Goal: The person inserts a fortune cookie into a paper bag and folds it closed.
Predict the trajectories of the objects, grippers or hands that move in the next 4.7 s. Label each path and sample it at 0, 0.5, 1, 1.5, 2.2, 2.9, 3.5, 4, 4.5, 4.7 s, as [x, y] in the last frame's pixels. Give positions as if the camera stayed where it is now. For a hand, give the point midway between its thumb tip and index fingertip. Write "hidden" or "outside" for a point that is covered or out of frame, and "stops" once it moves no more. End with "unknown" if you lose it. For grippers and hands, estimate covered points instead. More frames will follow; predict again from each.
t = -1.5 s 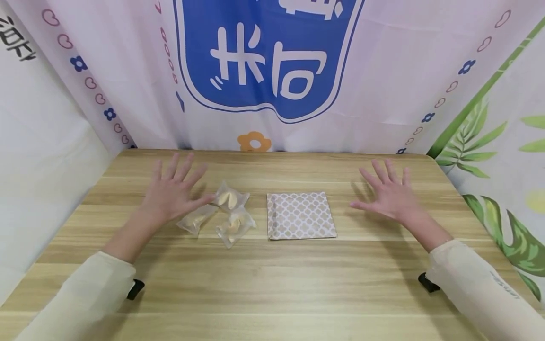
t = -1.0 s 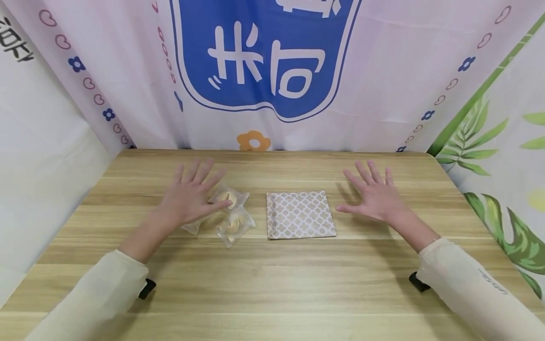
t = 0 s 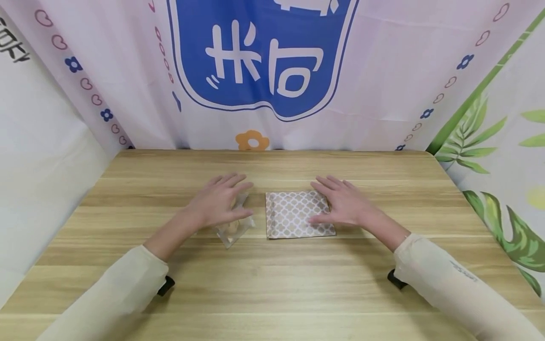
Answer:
left hand: [246, 198] [260, 203] [267, 204] [270, 206] [266, 206] [262, 208] unknown

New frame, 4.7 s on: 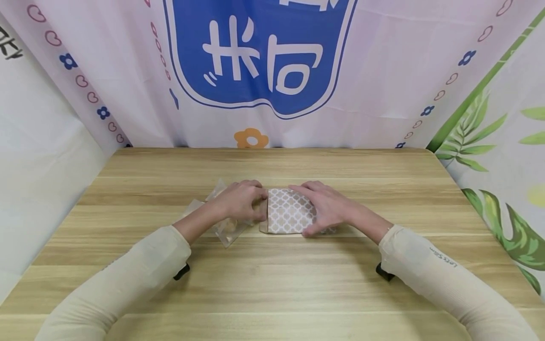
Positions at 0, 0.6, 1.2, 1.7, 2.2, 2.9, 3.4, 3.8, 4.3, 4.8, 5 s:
patterned paper bag: [298, 211] [297, 210] [297, 207] [296, 203] stops
left hand: [260, 208] [262, 205] [264, 196] [264, 194] stops
right hand: [288, 210] [287, 209] [287, 205] [287, 204] [289, 201] [291, 204] [294, 203] [295, 204] [297, 203] [294, 201] [288, 200]

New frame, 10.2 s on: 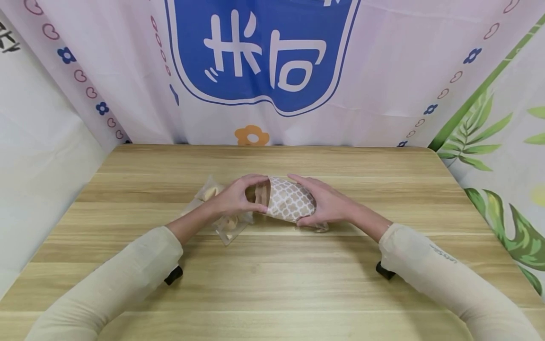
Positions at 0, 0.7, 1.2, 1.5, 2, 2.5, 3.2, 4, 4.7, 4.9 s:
left hand: [260, 194] [258, 189] [246, 182] [236, 185] [234, 199] [235, 210] [236, 205] [232, 220] stops

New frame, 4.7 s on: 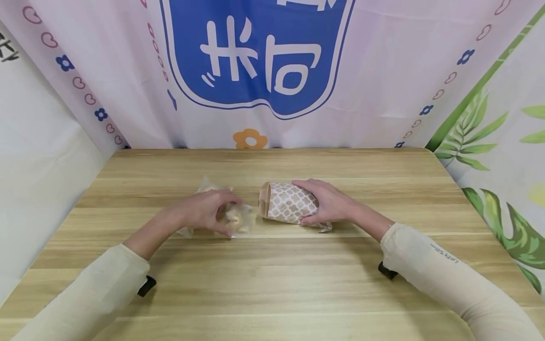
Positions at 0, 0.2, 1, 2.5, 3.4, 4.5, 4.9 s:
wrapped fortune cookie: [238, 219] [238, 220] [237, 214] [249, 200] [259, 201] [263, 202] [267, 202]
left hand: [231, 218] [232, 219] [229, 212] [242, 200] [256, 201] stops

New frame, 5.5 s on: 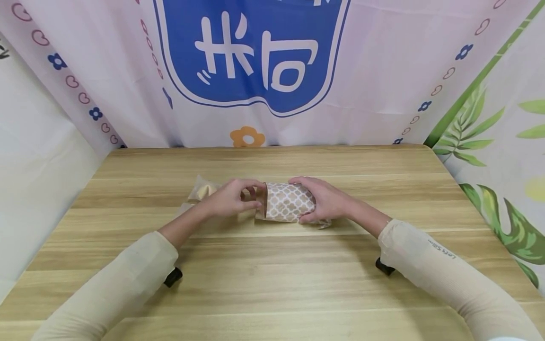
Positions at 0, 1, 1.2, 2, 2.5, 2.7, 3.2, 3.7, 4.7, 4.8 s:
wrapped fortune cookie: [204, 191] [204, 191] [204, 191] [207, 191] [208, 190] [208, 189] [209, 192] [212, 191] [218, 193] [218, 193]
left hand: [257, 197] [251, 198] [247, 196] [225, 190] [211, 188] [210, 188] [201, 184] [204, 185] [212, 191] [212, 192]

